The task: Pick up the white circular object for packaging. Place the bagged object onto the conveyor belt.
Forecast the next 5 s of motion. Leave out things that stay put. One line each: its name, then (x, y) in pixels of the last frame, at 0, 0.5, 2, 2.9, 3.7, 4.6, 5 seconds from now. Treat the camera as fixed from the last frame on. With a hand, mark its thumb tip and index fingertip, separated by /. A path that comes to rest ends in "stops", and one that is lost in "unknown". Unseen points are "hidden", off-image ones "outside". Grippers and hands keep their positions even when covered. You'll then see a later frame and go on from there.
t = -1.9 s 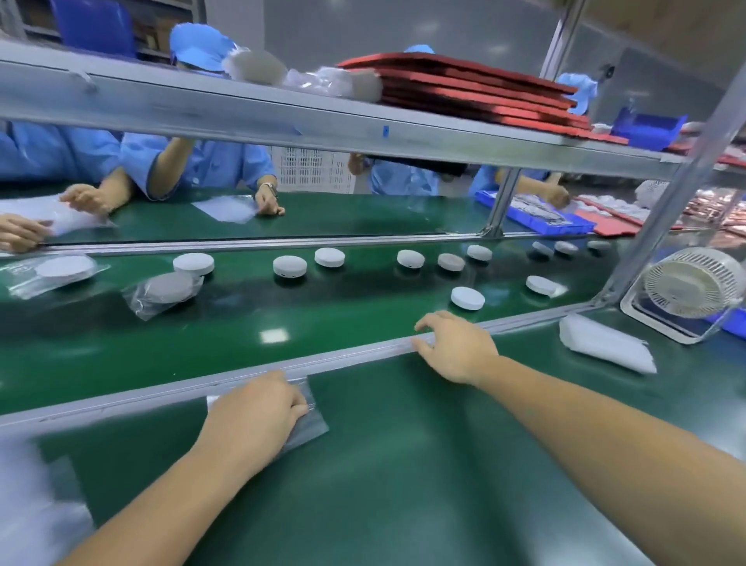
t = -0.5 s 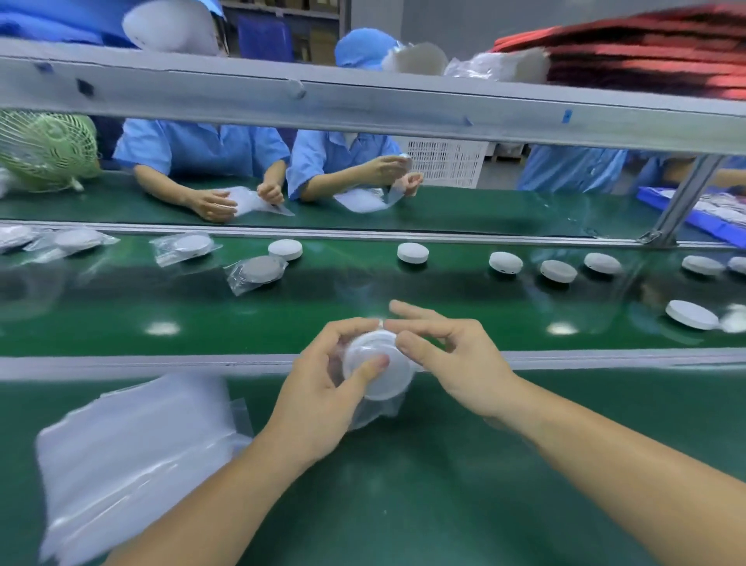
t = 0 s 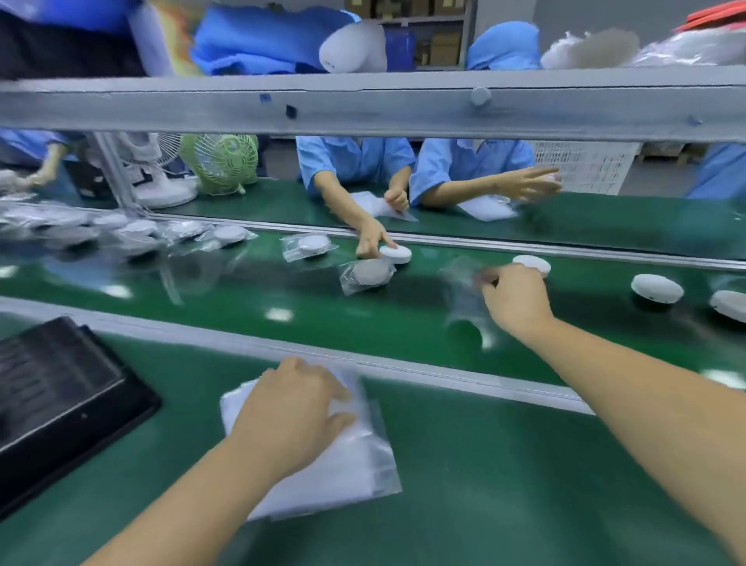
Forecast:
white round disc: (469, 292) (443, 278) stops
white round disc: outside outside outside outside (625, 387) (461, 290) (461, 290)
clear plastic bag: (466, 298) (443, 280) stops
clear plastic bag: hidden (435, 379) (528, 431) (680, 395) (583, 387) (460, 292) (460, 292)
left hand: (354, 406)/(350, 392) (435, 381)/(432, 385) (519, 413)/(515, 423) (664, 370)/(654, 373) (561, 343)/(559, 333) unknown
right hand: (486, 288)/(474, 285) (449, 336)/(447, 315) (594, 390)/(592, 369) outside (559, 372)/(545, 346) unknown

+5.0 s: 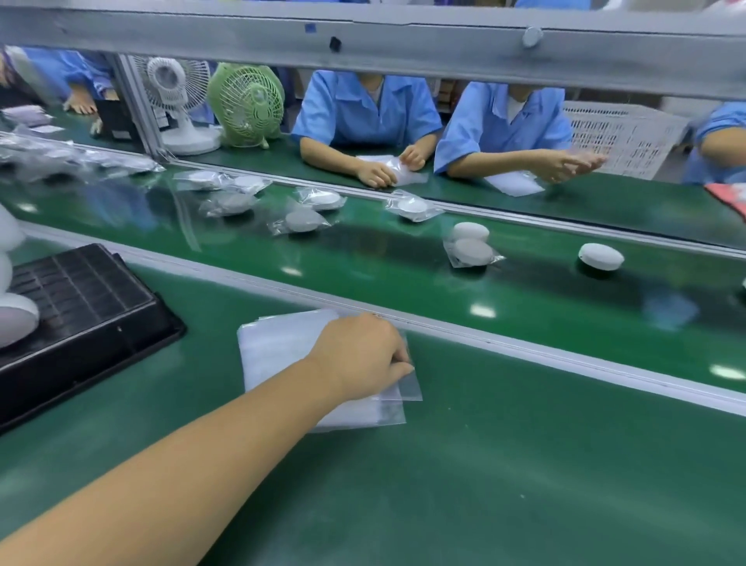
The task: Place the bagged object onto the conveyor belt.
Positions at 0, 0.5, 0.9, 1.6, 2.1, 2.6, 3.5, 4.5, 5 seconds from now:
clear plastic bag: hidden hidden (524, 391) (524, 375) (526, 379) (522, 378) (522, 379) (537, 376) (533, 381)

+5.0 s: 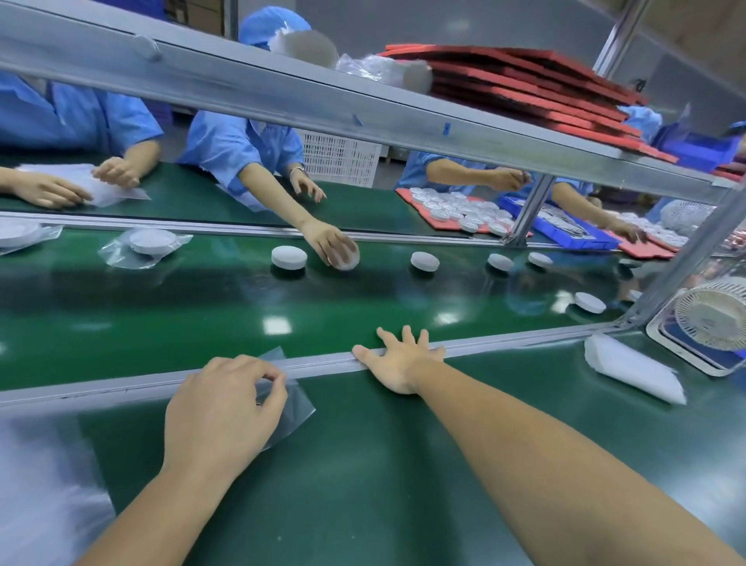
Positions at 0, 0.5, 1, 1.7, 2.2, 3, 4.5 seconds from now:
white round disc: (590, 303) (590, 303) (590, 303) (590, 303) (590, 303) (590, 303) (486, 302)
clear plastic bag: (280, 403) (283, 405) (278, 405) (283, 406) (284, 407) (281, 406) (360, 347)
left hand: (275, 381)/(278, 391) (279, 385)/(280, 389) (279, 382)/(280, 382) (280, 385)/(281, 391) (281, 382)/(282, 389) (283, 380)/(282, 390) (361, 309)/(353, 316)
right hand: (357, 345)/(383, 327) (356, 350)/(368, 333) (360, 346)/(365, 338) (367, 345)/(378, 349) (372, 347)/(388, 370) (373, 346)/(386, 368) (458, 311)/(473, 295)

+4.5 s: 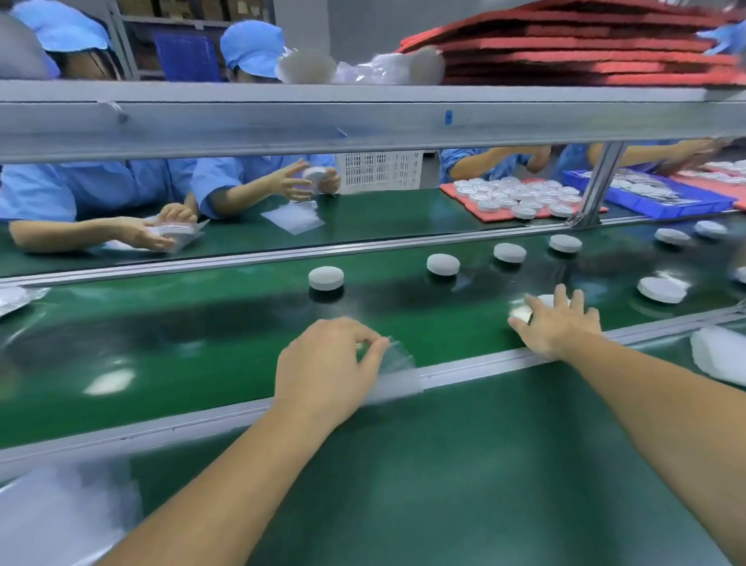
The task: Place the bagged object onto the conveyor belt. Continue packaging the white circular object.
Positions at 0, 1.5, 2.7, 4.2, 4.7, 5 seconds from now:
white round disc: (541, 306) (188, 474) (121, 310) stops
white round disc: (661, 289) (661, 289) (661, 289) (661, 289) (424, 311) (296, 389)
clear plastic bag: (390, 373) (229, 456) (120, 316) stops
clear plastic bag: hidden hidden (190, 486) (351, 347) (330, 367) (291, 401)
left hand: (384, 334)/(379, 340) (271, 422)/(264, 394) (226, 451)/(223, 463) (356, 329)/(360, 336) (336, 353)/(341, 364) (303, 371)/(314, 374)
right hand: (513, 316)/(530, 295) (269, 440)/(256, 430) (255, 443)/(253, 407) (467, 319)/(465, 293) (451, 318)/(437, 305) (355, 378)/(339, 363)

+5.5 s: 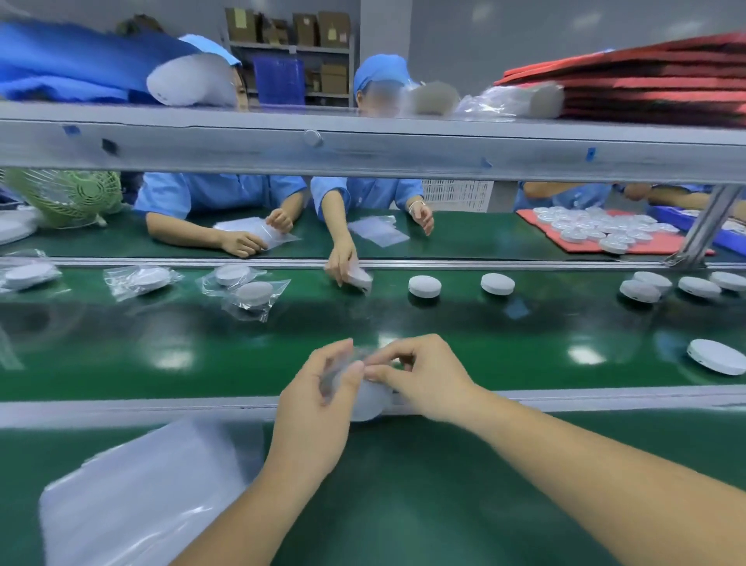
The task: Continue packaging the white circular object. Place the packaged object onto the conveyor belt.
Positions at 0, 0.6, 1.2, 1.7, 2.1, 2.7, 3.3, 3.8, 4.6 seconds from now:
white round disc: (364, 392) (336, 319) stops
white round disc: (717, 356) (717, 356) (717, 356) (717, 356) (717, 356) (591, 354) outside (350, 332) (377, 337)
clear plastic bag: (364, 391) (332, 325) stops
clear plastic bag: hidden (250, 439) (326, 471) (346, 541) (361, 534) (333, 470) (349, 490) (343, 339) (378, 338)
clear plastic bag: hidden hidden hidden hidden hidden hidden hidden (196, 451) (328, 423)
left hand: (358, 367)/(358, 346) (257, 449)/(249, 457) (344, 450)/(343, 455) (341, 452)/(337, 459) (344, 472)/(339, 482) (349, 443)/(348, 449) (385, 451)/(368, 399) (238, 448)/(229, 458) (345, 408)/(328, 423)
right hand: (362, 373)/(363, 370) (341, 337)/(340, 321) (373, 452)/(381, 391) (376, 460)/(385, 400) (389, 444)/(393, 408) (589, 357)/(595, 340) (371, 421)/(367, 401) (406, 318)/(389, 309) (442, 316)/(439, 312)

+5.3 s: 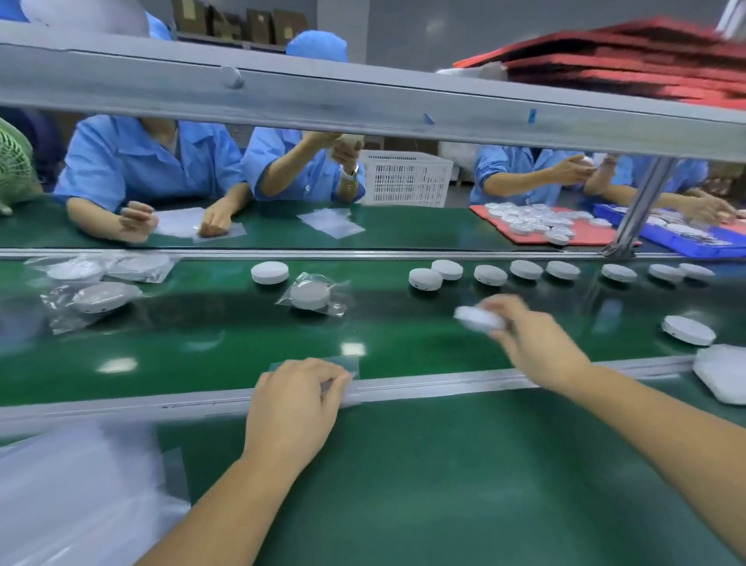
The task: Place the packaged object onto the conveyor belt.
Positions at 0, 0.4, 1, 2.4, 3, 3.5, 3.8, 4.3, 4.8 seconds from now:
white round disc: (479, 319) (352, 374) (337, 297) (163, 315) stops
white round disc: (689, 330) (689, 330) (689, 330) (689, 330) (689, 330) (689, 330) (689, 330) (689, 330) (509, 330)
clear plastic bag: (330, 373) (349, 384) (331, 299) (156, 322) stops
clear plastic bag: hidden hidden hidden (301, 399) (242, 418) (240, 413) (227, 426) (306, 445) (329, 410)
left hand: (343, 372)/(347, 376) (376, 376)/(366, 348) (253, 404)/(248, 385) (299, 408)/(293, 408) (177, 501)/(162, 408) (142, 555)/(153, 440) (207, 468)/(199, 378) (340, 419)/(328, 428) (340, 389)/(344, 395)
right hand: (500, 332)/(483, 304) (378, 371)/(374, 357) (363, 315)/(350, 307) (297, 406)/(301, 373) (260, 434)/(262, 414) (293, 389)/(300, 414) (281, 404)/(303, 424) (417, 360)/(419, 363) (514, 338)/(507, 326)

